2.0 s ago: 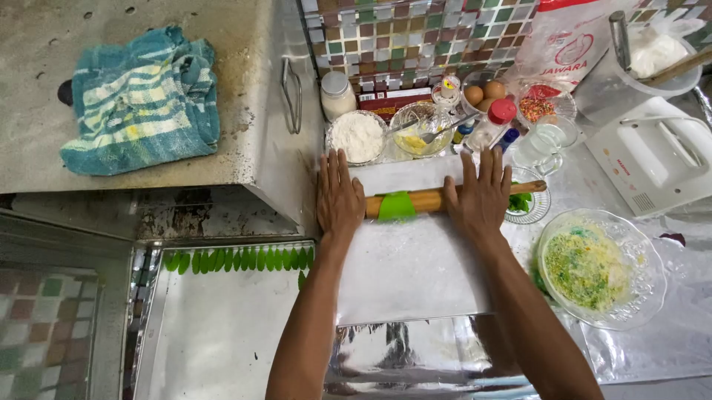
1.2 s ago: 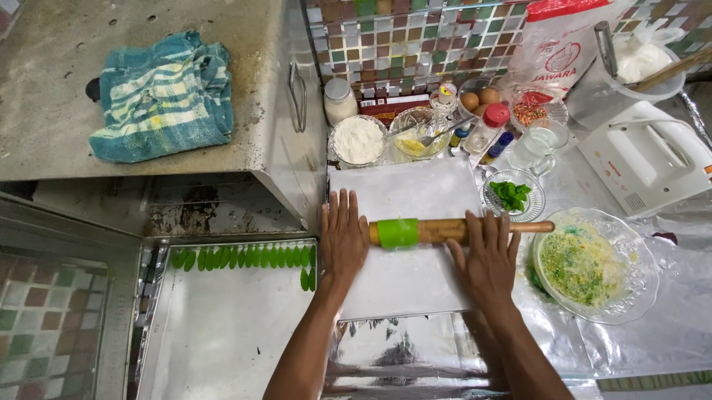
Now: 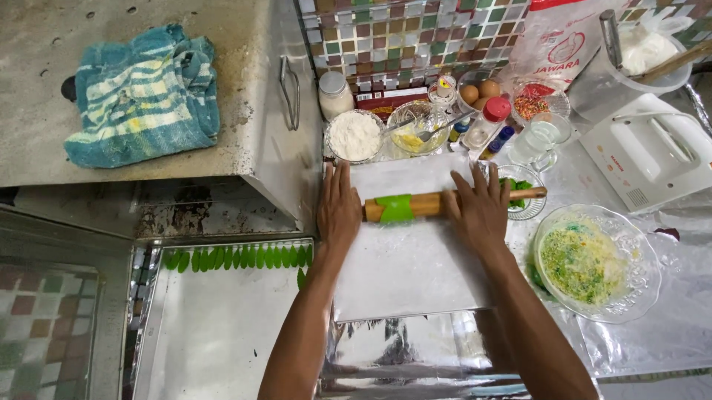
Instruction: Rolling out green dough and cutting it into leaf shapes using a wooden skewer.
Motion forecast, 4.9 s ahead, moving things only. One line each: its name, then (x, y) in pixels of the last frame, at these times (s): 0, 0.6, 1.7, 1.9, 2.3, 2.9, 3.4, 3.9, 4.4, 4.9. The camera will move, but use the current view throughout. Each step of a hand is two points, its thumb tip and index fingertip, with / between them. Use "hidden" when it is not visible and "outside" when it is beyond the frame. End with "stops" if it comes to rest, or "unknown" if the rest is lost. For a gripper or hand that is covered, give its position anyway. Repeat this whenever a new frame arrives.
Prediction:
wooden rolling pin: (426, 206) (436, 221) (435, 237) (437, 246) (433, 240) (425, 208) (423, 187) (421, 179) (422, 184) (427, 219)
flat sheet of green dough: (395, 209) (405, 225) (393, 207) (394, 209) (392, 208) (391, 202) (392, 191) (391, 181) (390, 187) (391, 219)
left hand: (352, 189)/(347, 163) (395, 240)/(402, 225) (383, 182)/(386, 179) (383, 181)/(386, 177) (372, 201)/(372, 198) (351, 183)/(352, 179) (345, 151)/(345, 145) (347, 134)/(348, 129) (345, 142)/(346, 130) (346, 186)/(345, 167)
right hand: (448, 193)/(455, 174) (449, 227)/(459, 202) (451, 251)/(465, 226) (454, 255)/(471, 242) (446, 243)/(450, 225) (434, 183)/(433, 174) (435, 141)/(438, 144) (427, 128)/(429, 128) (435, 139)/(437, 136) (438, 199)/(451, 183)

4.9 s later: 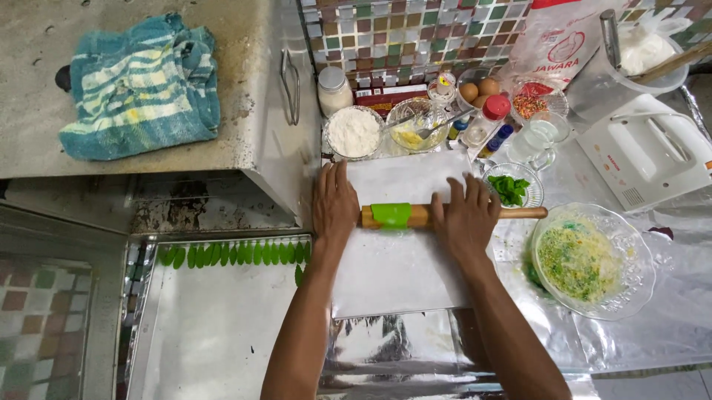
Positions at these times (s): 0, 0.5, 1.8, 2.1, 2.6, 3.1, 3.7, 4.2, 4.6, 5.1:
wooden rolling pin: (426, 216) (432, 241) (422, 175) (422, 172) (424, 188) (433, 229) (436, 228) (434, 215) (432, 218) (432, 241)
flat sheet of green dough: (390, 216) (394, 244) (392, 176) (392, 173) (393, 191) (396, 232) (400, 230) (402, 214) (395, 202) (389, 208)
left hand: (346, 182)/(345, 163) (352, 222)/(348, 203) (345, 141)/(345, 121) (343, 136)/(345, 119) (348, 163)/(343, 139) (355, 214)/(353, 194) (378, 248)/(394, 232) (391, 222)/(393, 218) (386, 184)/(388, 182) (378, 175)/(384, 172)
right hand: (437, 196)/(451, 181) (440, 249)/(453, 222) (440, 133)/(443, 132) (440, 128)/(442, 128) (442, 156)/(451, 144) (454, 229)/(460, 212) (448, 227)/(456, 210) (445, 203)/(447, 207) (443, 207)/(444, 208) (442, 254)/(450, 231)

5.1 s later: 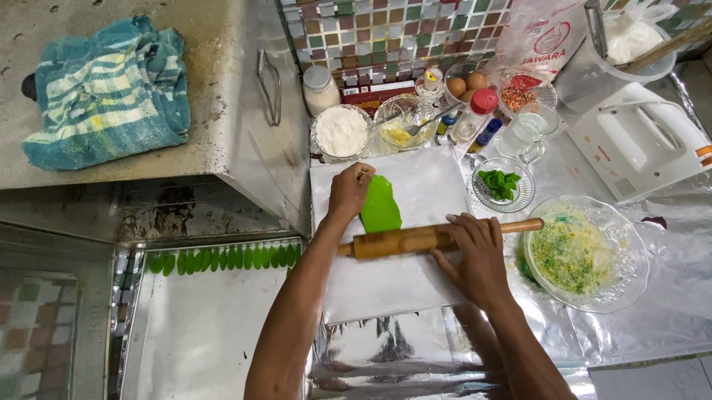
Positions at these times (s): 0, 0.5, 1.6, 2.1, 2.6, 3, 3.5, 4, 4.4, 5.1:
wooden rolling pin: (423, 239) (426, 254) (424, 242) (424, 242) (424, 242) (424, 253) (418, 212) (414, 205) (412, 192) (414, 207)
flat sheet of green dough: (379, 207) (380, 213) (385, 211) (387, 219) (386, 221) (384, 214) stops
left hand: (368, 174)/(374, 170) (377, 192)/(375, 182) (361, 199)/(358, 189) (358, 211)/(355, 210) (356, 215)/(353, 214) (360, 232)/(353, 246) (352, 181)/(343, 199) (342, 170)/(341, 182) (336, 156)/(337, 159) (338, 176)/(338, 168)
right hand: (433, 251)/(440, 228) (409, 268)/(414, 241) (417, 208)/(416, 207) (424, 207)/(422, 205) (421, 202)/(426, 200) (422, 250)/(436, 241) (418, 191)/(437, 206) (416, 175)/(430, 181) (414, 153)/(428, 161) (421, 180)/(430, 177)

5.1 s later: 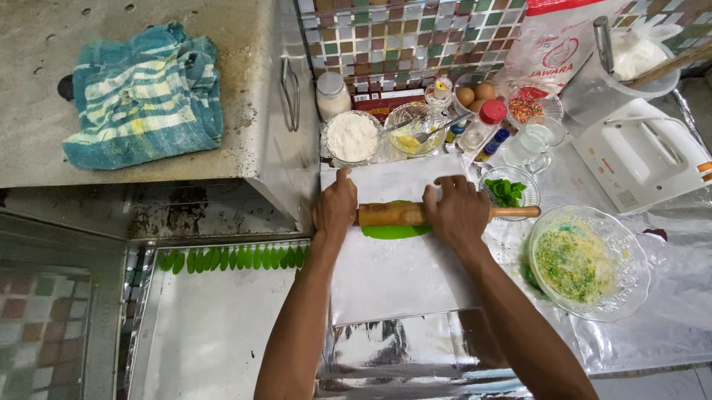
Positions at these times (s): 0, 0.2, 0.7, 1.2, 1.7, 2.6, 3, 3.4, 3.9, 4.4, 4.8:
wooden rolling pin: (422, 213) (423, 227) (421, 224) (417, 202) (418, 201) (424, 227) (419, 203) (418, 198) (426, 230) (432, 257) (474, 231)
left hand: (349, 182)/(349, 174) (348, 201)/(350, 193) (346, 200)/(345, 191) (344, 170)/(341, 162) (344, 170)/(342, 162) (354, 210)/(343, 186) (349, 174)/(341, 151) (347, 169)/(340, 144) (352, 217)/(346, 196) (338, 224)/(323, 203) (405, 247)/(387, 214)
right hand: (430, 188)/(438, 185) (432, 214)/(438, 204) (427, 211)/(433, 204) (420, 169)/(428, 167) (420, 167)/(429, 167) (424, 229)/(435, 202) (414, 174)/(434, 151) (412, 163)/(435, 140) (427, 248)/(435, 214) (439, 276)/(441, 245) (475, 258)/(494, 235)

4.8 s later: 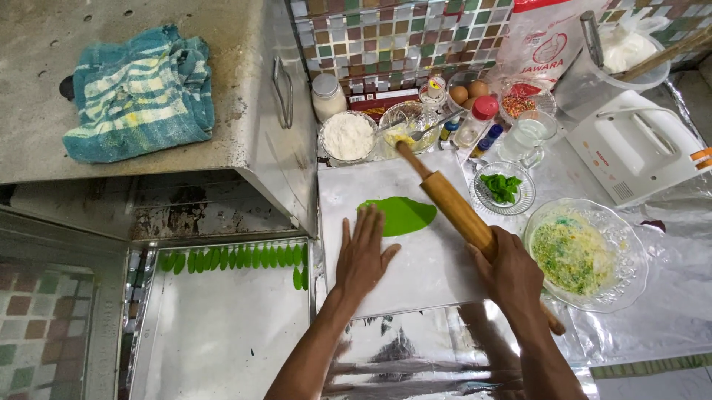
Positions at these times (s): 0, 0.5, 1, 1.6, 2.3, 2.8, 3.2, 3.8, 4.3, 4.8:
wooden rolling pin: (471, 227) (488, 225) (489, 225) (489, 224) (492, 229) stops
flat sheet of green dough: (397, 216) (397, 216) (394, 219) (396, 217) (394, 196) (399, 218) (395, 218) (393, 185) (384, 196) (389, 201)
small metal leaf cutter: hidden hidden hidden hidden hidden hidden (502, 180) (451, 193) (450, 207) (442, 200)
left hand: (401, 244)/(384, 212) (396, 249)/(388, 225) (411, 237)/(408, 220) (419, 233)/(414, 227) (381, 201)/(383, 198) (423, 239)/(416, 218) (427, 226)/(423, 223) (383, 186)/(386, 183) (358, 183)/(363, 179) (372, 194)/(377, 191)
right hand: (472, 253)/(490, 230) (483, 248)/(504, 243) (483, 241)/(504, 234) (470, 236)/(492, 222) (498, 200)/(492, 198) (499, 199)/(498, 195) (501, 193)/(500, 189) (454, 207)/(454, 203) (430, 214)/(431, 191) (389, 219)/(395, 211)

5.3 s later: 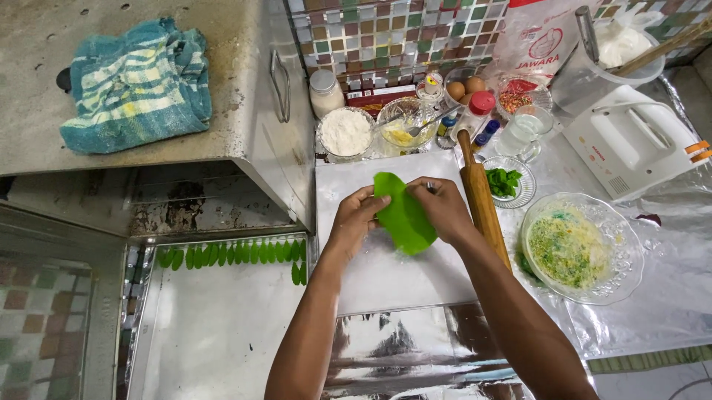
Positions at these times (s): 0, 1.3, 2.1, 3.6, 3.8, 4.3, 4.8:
flat sheet of green dough: (403, 214) (391, 211) (393, 217) (388, 212) stops
small metal leaf cutter: (431, 187) (423, 224) (427, 217) hidden hidden hidden hidden
left hand: (390, 197)/(388, 187) (378, 188)/(377, 177) (388, 206)/(390, 191) (383, 240)/(369, 188) (386, 244)/(370, 190) stops
right hand: (410, 188)/(400, 194) (410, 233)/(410, 236) (421, 226)/(421, 218) (394, 253)/(388, 237) (395, 253)/(389, 235) (398, 252)/(391, 239) (396, 251)/(393, 240)

